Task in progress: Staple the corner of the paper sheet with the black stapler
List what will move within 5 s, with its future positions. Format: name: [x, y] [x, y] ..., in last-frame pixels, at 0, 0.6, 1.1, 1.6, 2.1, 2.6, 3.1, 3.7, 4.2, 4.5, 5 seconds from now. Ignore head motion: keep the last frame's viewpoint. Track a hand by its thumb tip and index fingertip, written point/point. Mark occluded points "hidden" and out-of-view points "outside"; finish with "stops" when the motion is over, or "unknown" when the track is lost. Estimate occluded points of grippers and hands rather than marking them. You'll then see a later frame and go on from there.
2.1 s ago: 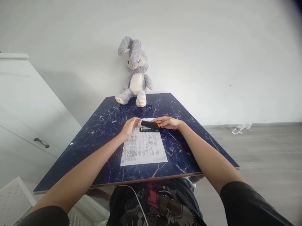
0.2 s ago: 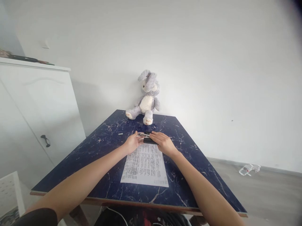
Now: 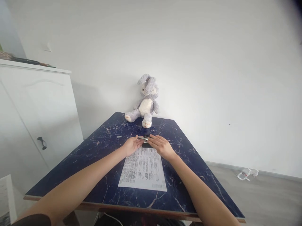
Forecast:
black stapler: [147, 142] [151, 147] [149, 149] [150, 147] stops
left hand: [139, 133]/[143, 136] [140, 133]/[141, 132] [148, 144]/[145, 141] [136, 132]/[136, 134] [122, 139]/[126, 138] [125, 137]/[129, 136] [140, 138]/[139, 138] [142, 145]/[143, 142] [142, 147]/[143, 145] stops
right hand: [155, 143]/[146, 142] [150, 151]/[152, 148] [147, 149]/[144, 141] [157, 139]/[157, 135] [169, 141]/[171, 140] [161, 137]/[160, 138] [151, 151]/[150, 145] stops

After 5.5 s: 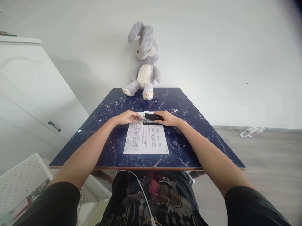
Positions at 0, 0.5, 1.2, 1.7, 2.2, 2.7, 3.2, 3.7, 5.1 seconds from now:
black stapler: [152, 119] [153, 118] [152, 118] [167, 113] [165, 117] [164, 120] [164, 117] [163, 121] [150, 122]
printed paper sheet: [146, 134] [146, 134] [147, 134] [144, 131] [144, 131] [143, 130] [141, 131] stops
left hand: [138, 123]/[142, 120] [145, 120]/[147, 118] [144, 117]/[147, 113] [141, 117]/[142, 112] [142, 117]/[141, 112] [140, 116]/[141, 112] [149, 128]/[153, 119] [149, 129]/[153, 120] [136, 113]/[141, 111]
right hand: [154, 121]/[153, 118] [153, 121]/[153, 118] [153, 120]/[149, 113] [166, 116]/[162, 110] [164, 120]/[159, 115] [163, 123]/[158, 118] [161, 121]/[157, 116] [157, 114]/[155, 115] [148, 122]/[151, 119]

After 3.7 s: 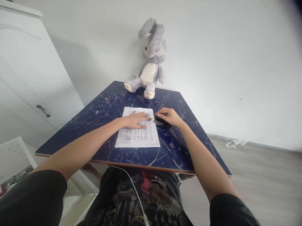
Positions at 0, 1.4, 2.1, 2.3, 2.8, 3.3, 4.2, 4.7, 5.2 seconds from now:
black stapler: [161, 122] [149, 122] [174, 131] [166, 129] [125, 122] [136, 122] [161, 123] [158, 123] [157, 123]
printed paper sheet: [138, 129] [139, 131] [161, 137] [154, 136] [115, 133] [127, 132] [153, 129] stops
left hand: [147, 128]/[152, 120] [136, 110]/[141, 109] [131, 105]/[135, 106] [127, 104]/[132, 103] [117, 98]/[121, 96] [118, 98]/[122, 96] [144, 121]/[146, 117] [141, 114]/[144, 114] [142, 108]/[144, 111]
right hand: [157, 114]/[155, 115] [147, 121]/[150, 119] [168, 116]/[172, 113] [157, 114]/[161, 110] [120, 108]/[119, 104] unknown

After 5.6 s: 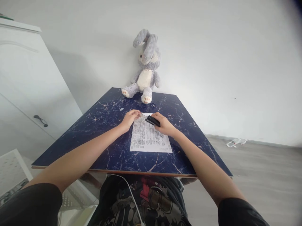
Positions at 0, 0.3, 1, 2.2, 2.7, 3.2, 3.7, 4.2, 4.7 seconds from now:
left hand: [140, 112]/[141, 113] [143, 114]/[145, 115] [144, 113]/[142, 112] [125, 114]/[129, 113] [130, 113]/[135, 114] [142, 118]/[144, 117] [143, 120]/[143, 120] stops
right hand: [156, 125]/[149, 119] [154, 122]/[145, 120] [151, 126]/[150, 120] [174, 116]/[171, 110] [169, 118]/[162, 114] [164, 115]/[158, 114] [155, 118]/[157, 124] [155, 119]/[160, 125] [155, 119]/[160, 125]

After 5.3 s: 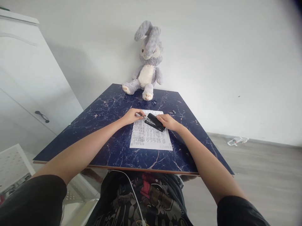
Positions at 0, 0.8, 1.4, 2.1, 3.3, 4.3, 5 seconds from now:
black stapler: [155, 122] [152, 124] [168, 115] [166, 123] [172, 122] [181, 125] [138, 120]
printed paper sheet: [151, 131] [151, 137] [150, 135] [142, 133] [142, 131] [174, 136] [132, 134]
left hand: [145, 118]/[145, 117] [147, 129]/[148, 121] [147, 122]/[144, 114] [150, 130]/[155, 122] [151, 131]/[155, 123] [138, 107]/[139, 111] [129, 100]/[131, 105]
right hand: [156, 116]/[161, 123] [151, 126]/[151, 123] [166, 115]/[166, 114] [164, 124]/[163, 123] [168, 124]/[170, 122] [185, 112]/[181, 117] [134, 109]/[134, 106]

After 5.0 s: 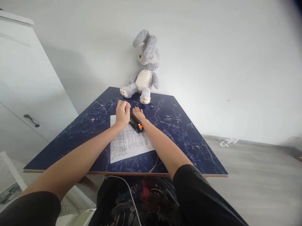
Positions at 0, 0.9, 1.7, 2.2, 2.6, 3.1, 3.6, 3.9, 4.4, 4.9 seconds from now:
black stapler: [136, 123] [153, 126] [152, 126] [153, 126] [153, 126] [153, 126] [152, 126] [152, 119] [146, 120] [151, 122]
printed paper sheet: [130, 138] [147, 138] stops
left hand: [128, 104]/[130, 109] [138, 122]/[139, 122] [141, 123]/[142, 121] [133, 120]/[142, 121] [133, 119]/[142, 119] [138, 117]/[142, 118] [144, 126]/[145, 125] [144, 119]/[144, 115] [141, 116]/[141, 116] [135, 109]/[136, 107]
right hand: [132, 112]/[132, 110] [149, 121]/[149, 121] [149, 126]/[150, 125] [162, 130]/[152, 123] [162, 130]/[152, 123] [160, 129]/[151, 123] [153, 132]/[152, 127] [153, 124]/[152, 122] [153, 121]/[144, 120] [149, 125]/[151, 123]

